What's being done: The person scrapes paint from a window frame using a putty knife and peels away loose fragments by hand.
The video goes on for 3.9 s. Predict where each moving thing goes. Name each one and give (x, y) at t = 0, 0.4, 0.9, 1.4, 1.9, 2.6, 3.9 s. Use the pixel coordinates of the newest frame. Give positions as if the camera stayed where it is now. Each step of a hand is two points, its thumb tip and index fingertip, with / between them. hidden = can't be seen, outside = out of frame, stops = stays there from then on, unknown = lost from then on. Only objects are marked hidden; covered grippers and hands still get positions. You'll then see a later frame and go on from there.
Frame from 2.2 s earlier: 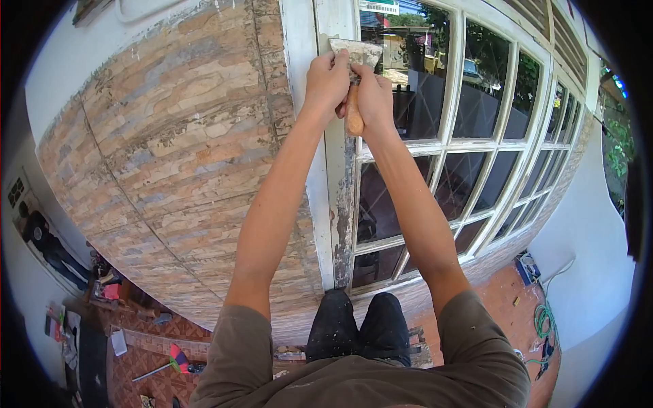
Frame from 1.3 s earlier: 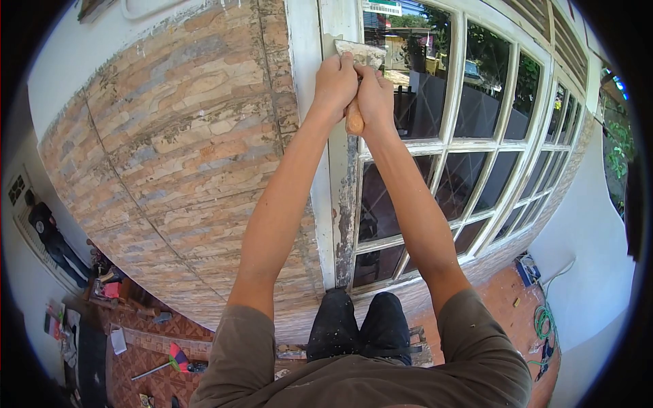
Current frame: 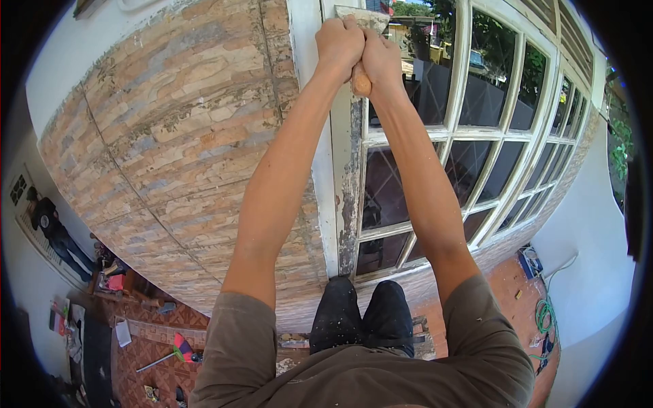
putty knife with wooden handle: (362, 49) (366, 65) (364, 69) (359, 57) (361, 65) (363, 51) (369, 65)
left hand: (350, 17)/(353, 35) (356, 35)/(357, 52) (354, 38)/(355, 56) (343, 30)/(350, 46) (348, 37)/(352, 52) (351, 22)/(355, 40) (359, 34)/(360, 52)
right hand: (365, 29)/(350, 32) (368, 48)/(353, 48) (364, 49)/(351, 53) (357, 39)/(346, 50) (360, 42)/(349, 54) (363, 30)/(350, 43) (370, 44)/(358, 59)

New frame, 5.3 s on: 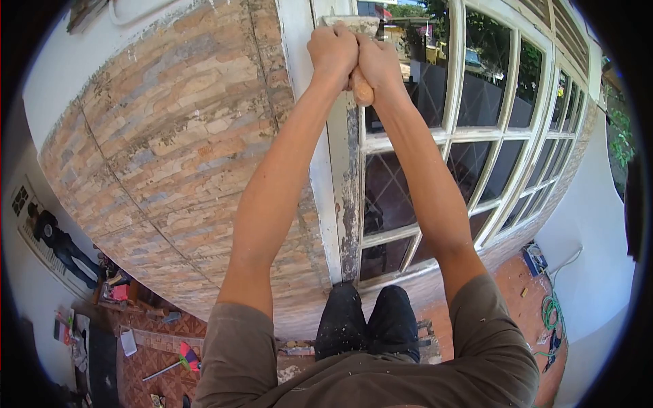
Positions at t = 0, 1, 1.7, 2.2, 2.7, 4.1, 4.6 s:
putty knife with wooden handle: (356, 56) (353, 43) (353, 62) (358, 70) (358, 64) (357, 71) (355, 62)
left hand: (340, 22)/(344, 40) (340, 12)/(339, 29) (339, 28)/(345, 49) (341, 35)/(353, 55) (349, 29)/(358, 43) (340, 37)/(350, 55) (338, 31)/(346, 46)
right hand: (356, 35)/(345, 52) (352, 22)/(343, 41) (353, 40)/(345, 62) (359, 45)/(349, 58) (358, 39)/(347, 49) (355, 49)/(341, 50) (355, 40)/(341, 42)

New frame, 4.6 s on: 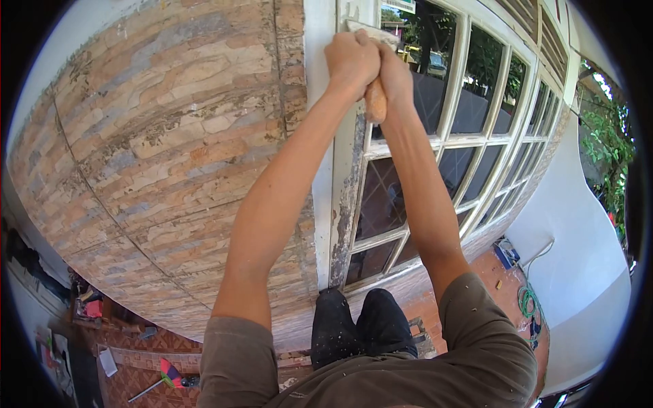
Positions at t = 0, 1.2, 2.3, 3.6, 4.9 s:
putty knife with wooden handle: (374, 66) (385, 66) (375, 43) (460, 170) (378, 68)
left hand: (363, 32)/(365, 49) (377, 32)/(375, 49) (358, 6)/(355, 23) (422, 206)/(423, 207) (364, 33)/(373, 49)
right hand: (379, 44)/(361, 44) (387, 43)/(375, 44) (375, 14)/(362, 23) (458, 152)/(449, 178) (379, 38)/(366, 44)

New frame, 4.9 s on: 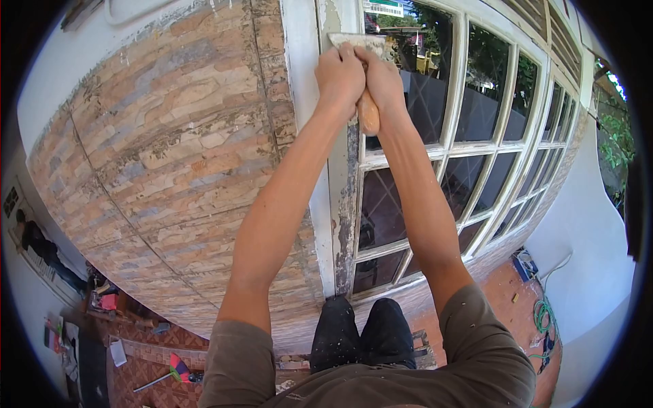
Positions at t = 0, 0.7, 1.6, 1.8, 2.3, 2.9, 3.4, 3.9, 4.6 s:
putty knife with wooden handle: (363, 79) (361, 26) (358, 87) (357, 81) (356, 71) (352, 37) (358, 73) (351, 22) (351, 46)
left hand: (346, 44)/(359, 59) outside/(340, 7) (344, 51)/(350, 67) (342, 47)/(348, 61) (341, 38)/(344, 47) (335, 6)/(340, 18) (342, 39)/(351, 54) outside/(338, 5) (335, 17)/(339, 30)
right hand: (360, 48)/(349, 55) (358, 1)/(353, 16) (356, 58)/(346, 68) (356, 51)/(342, 63) (354, 41)/(342, 52) (352, 6)/(340, 20) (358, 43)/(342, 53) outside/(338, 9) (347, 21)/(337, 31)

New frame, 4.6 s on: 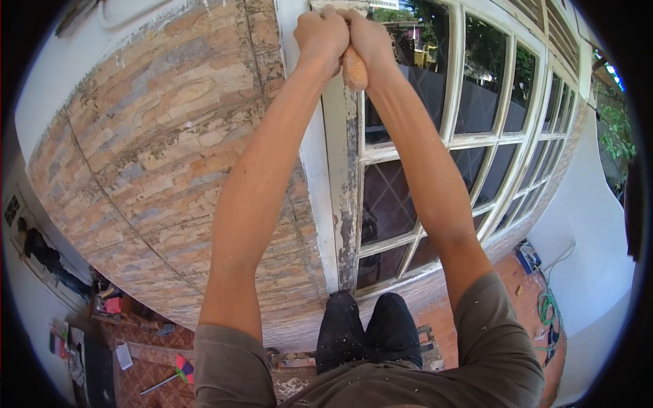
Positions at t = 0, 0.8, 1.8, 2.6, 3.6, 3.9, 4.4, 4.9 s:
putty knife with wooden handle: (347, 40) (341, 42) (341, 26) (347, 21) (445, 303) (424, 294) (387, 280) (393, 210)
left hand: (330, 11)/(334, 24) (326, 9)/(335, 28) outside/(328, 8) outside/(334, 2) (393, 274)/(397, 280) (393, 285)/(398, 285) (380, 273)/(380, 277) (366, 249)/(375, 253)
right hand: (342, 15)/(332, 26) (340, 17)/(328, 31) (336, 0)/(331, 18) outside/(336, 6) (448, 295)/(442, 301) (420, 296)/(418, 300) (387, 285)/(386, 291) (395, 213)/(392, 225)

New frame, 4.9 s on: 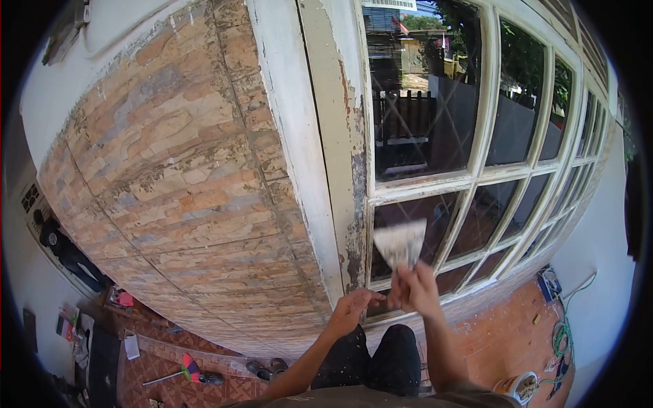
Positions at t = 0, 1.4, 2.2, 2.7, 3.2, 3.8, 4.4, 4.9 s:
putty knife with wooden handle: (402, 260) (388, 80) (308, 98) (319, 80) (316, 79) (316, 95) (320, 108) (320, 99)
left hand: (369, 295)/(379, 299) (334, 304)/(351, 310) (288, 63)/(302, 95) (315, 37)/(298, 70) (311, 39)/(309, 73) (312, 58)/(307, 90) (316, 72)/(311, 102) (322, 62)/(315, 95)
right hand: (403, 265)/(398, 277) (389, 67)/(377, 84) (311, 64)/(304, 105) (325, 50)/(306, 77) (326, 49)/(307, 85) (326, 66)/(308, 103) (332, 76)/(314, 119) (333, 71)/(314, 110)

